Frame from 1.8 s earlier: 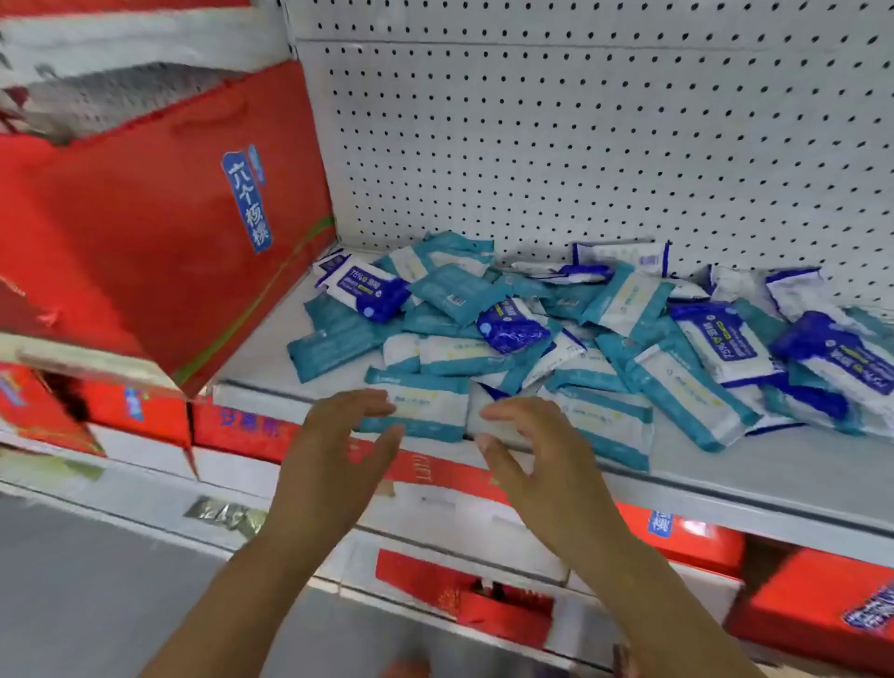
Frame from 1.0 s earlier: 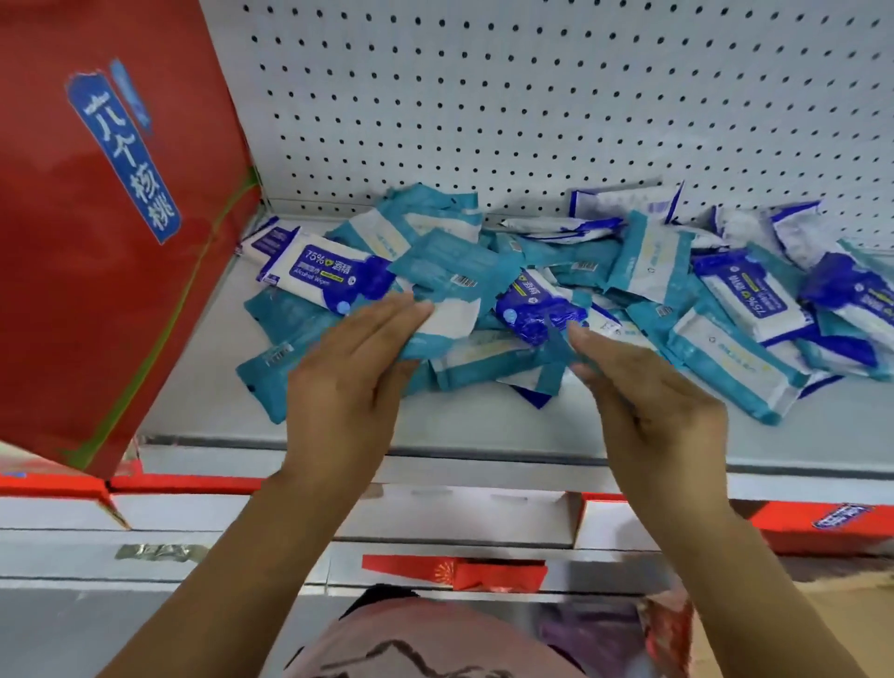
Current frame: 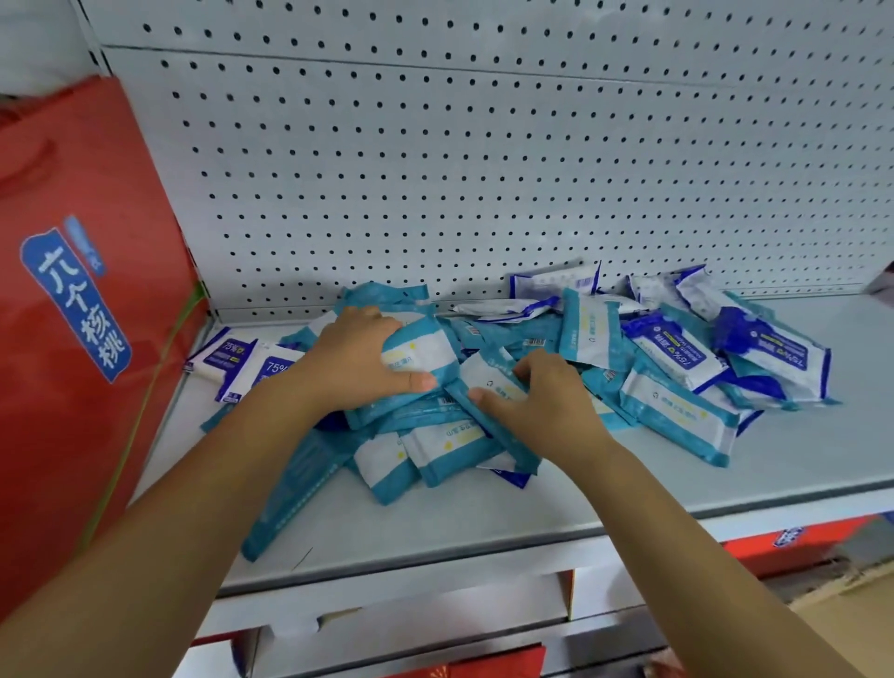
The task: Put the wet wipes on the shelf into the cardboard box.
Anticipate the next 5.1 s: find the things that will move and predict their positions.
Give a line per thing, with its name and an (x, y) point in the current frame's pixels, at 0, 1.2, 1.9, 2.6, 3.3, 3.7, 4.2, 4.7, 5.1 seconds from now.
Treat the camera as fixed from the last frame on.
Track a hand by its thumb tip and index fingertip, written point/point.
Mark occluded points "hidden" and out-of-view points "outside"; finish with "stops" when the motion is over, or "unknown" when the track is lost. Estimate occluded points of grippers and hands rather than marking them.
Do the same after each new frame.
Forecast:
bunch of teal and purple wipe packs: (412, 361) (290, 388) (412, 321) outside (705, 671) (688, 676) (684, 668) (684, 668) hidden
bunch of teal and white wipe packs: (496, 396) (471, 337) (593, 360) outside outside outside outside hidden hidden
left hand: (437, 384)/(404, 359) (285, 352)/(262, 363) (431, 291)/(421, 282) outside outside/(766, 677) outside/(746, 657) outside/(788, 655) (707, 623)/(683, 563) (448, 477)/(413, 439)
right hand: (469, 391)/(514, 378) (447, 313)/(473, 322) (587, 312)/(587, 310) outside outside outside outside (801, 663)/(797, 614) (562, 464)/(567, 439)

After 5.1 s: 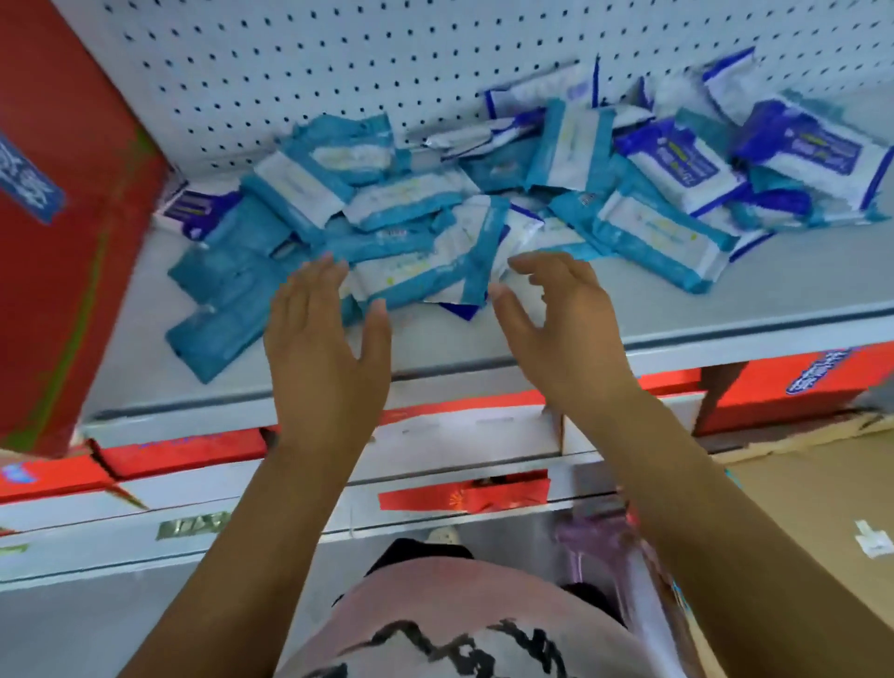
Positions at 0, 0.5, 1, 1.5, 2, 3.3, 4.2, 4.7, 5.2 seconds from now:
bunch of teal wipe packs: (384, 245) (384, 245) (392, 270) (386, 282) (380, 293) (414, 186) (757, 475) (783, 613) (769, 644)
bunch of teal and white wipe packs: (408, 273) (408, 273) (471, 260) (459, 255) (455, 221) (519, 116) (879, 609) outside outside
left hand: (373, 303)/(338, 268) (357, 272)/(338, 239) (360, 275)/(350, 281) (376, 285)/(336, 276) (380, 284)/(356, 265) (405, 169)/(383, 159) (781, 460)/(783, 423) (795, 605)/(794, 560) (766, 643)/(802, 621)
right hand: (497, 289)/(513, 266) (431, 228)/(492, 216) (507, 213)/(543, 204) (476, 239)/(506, 215) (482, 196)/(514, 200) (555, 99)/(586, 97) (873, 592)/outside outside outside

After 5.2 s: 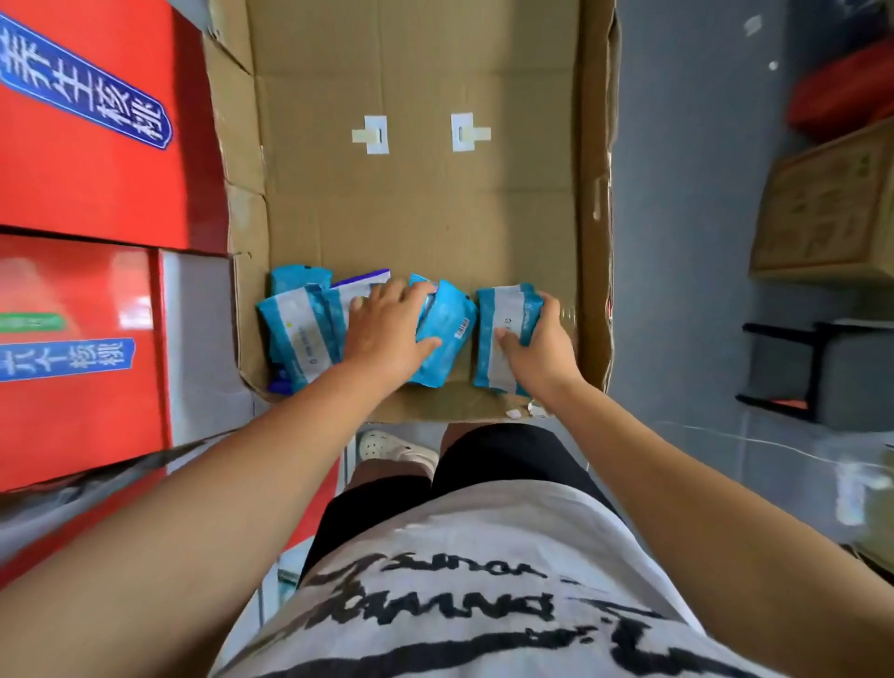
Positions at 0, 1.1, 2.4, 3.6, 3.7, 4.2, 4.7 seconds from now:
left hand: (437, 338)/(428, 284) (30, 576)/outside outside outside outside outside outside
right hand: (501, 324)/(533, 292) (144, 511)/(118, 454) outside outside outside outside outside

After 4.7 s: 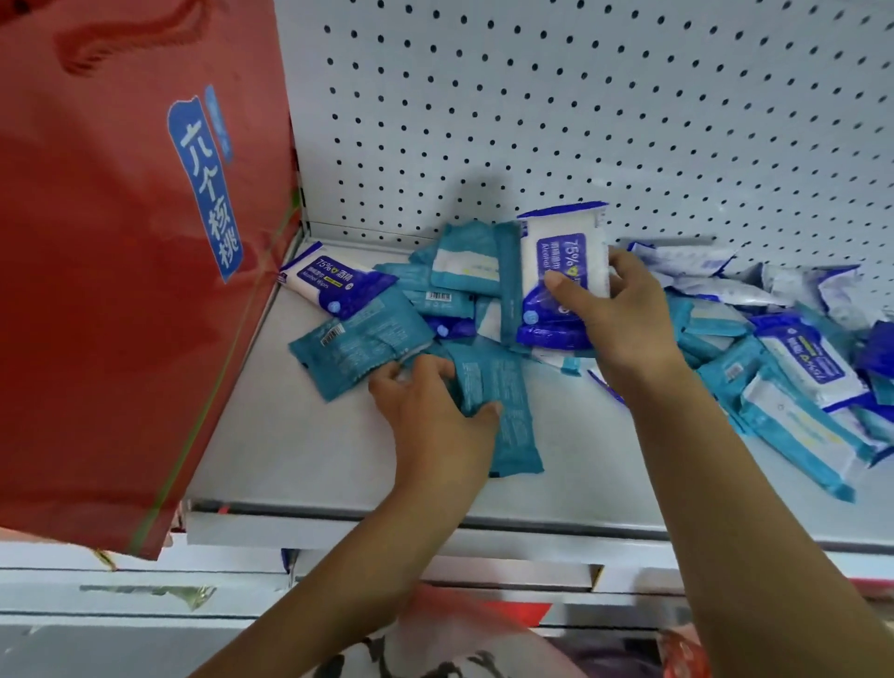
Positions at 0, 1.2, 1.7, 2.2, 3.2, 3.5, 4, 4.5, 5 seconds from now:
bunch of teal wipe packs: (496, 405) (378, 345) (524, 394) outside outside outside outside outside hidden
bunch of wipe packs with purple top pack: (559, 277) (504, 375) (626, 417) outside outside outside outside outside hidden
bunch of teal and white wipe packs: (806, 433) (806, 433) (806, 433) (806, 433) (806, 433) (806, 433) (806, 433) (806, 433) (772, 405)
left hand: (497, 401)/(462, 375) (373, 328)/(354, 314) (516, 367)/(504, 361) outside/(884, 557) outside outside outside (859, 596)/(852, 563) (683, 392)/(657, 368)
right hand: (549, 276)/(571, 259) (497, 355)/(523, 332) (634, 402)/(643, 386) outside outside outside outside outside/(893, 623) (784, 423)/(794, 405)

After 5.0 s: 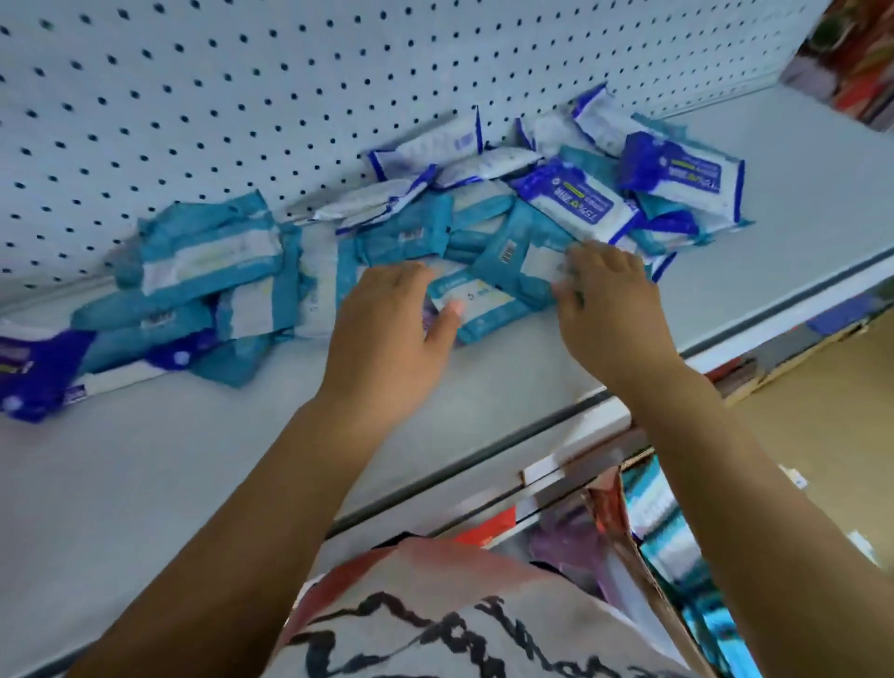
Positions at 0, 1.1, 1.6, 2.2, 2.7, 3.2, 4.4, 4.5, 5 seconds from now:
bunch of teal and white wipe packs: (478, 301) (406, 273) (391, 224) (368, 210) (381, 211) (400, 217) (394, 188) (386, 194) (426, 245)
bunch of teal and white wipe packs: (552, 268) (530, 259) (560, 203) (568, 203) (542, 161) (503, 190) (553, 241) (551, 246) (559, 277)
left hand: (452, 302)/(427, 285) (375, 257)/(366, 256) (368, 214)/(378, 207) (357, 194)/(352, 208) (363, 192)/(360, 213) (375, 203)/(377, 196) (374, 174)/(372, 169) (368, 181)/(372, 178) (430, 231)/(434, 219)
right hand: (563, 283)/(572, 258) (510, 221)/(560, 243) (546, 185)/(574, 178) (542, 190)/(578, 183) (532, 129)/(544, 141) (500, 153)/(520, 161) (540, 224)/(564, 191) (532, 237)/(551, 207) (523, 269)/(564, 236)

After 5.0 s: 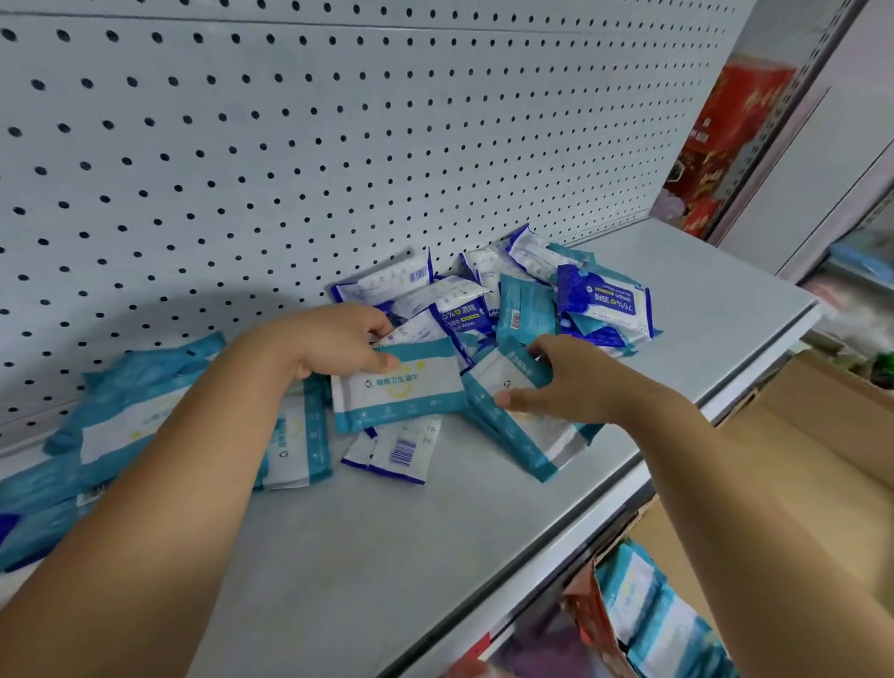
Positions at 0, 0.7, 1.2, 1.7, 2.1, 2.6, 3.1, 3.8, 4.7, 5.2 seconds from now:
bunch of teal and white wipe packs: (398, 380) (409, 393) (572, 375) (764, 550) (704, 616) (693, 637) (695, 649) stops
bunch of teal and white wipe packs: (528, 408) (570, 403) (692, 427) outside outside outside outside hidden hidden hidden
teal and white wipe pack: (296, 436) (296, 436) (296, 436) (296, 436) (296, 436) (296, 436) (296, 436) (296, 436) (289, 424) (311, 458)
small stack of teal wipe packs: hidden hidden (424, 355) (424, 355) (424, 355) (424, 355) (424, 355) (424, 355) (459, 382) (477, 407)
left hand: (400, 365)/(402, 353) (408, 373)/(418, 348) (541, 367)/(537, 347) (778, 541)/(747, 512) (708, 610)/(683, 578) (693, 641)/(663, 583) (757, 607)/(733, 559) (399, 462)/(371, 429) (323, 456)/(303, 446) (317, 479)/(310, 499)
right hand: (492, 397)/(519, 360) (549, 381)/(584, 344) (671, 402)/(677, 390) outside outside outside (824, 668)/(829, 648) (507, 456)/(507, 425) (444, 391)/(464, 358) (471, 427)/(477, 363)

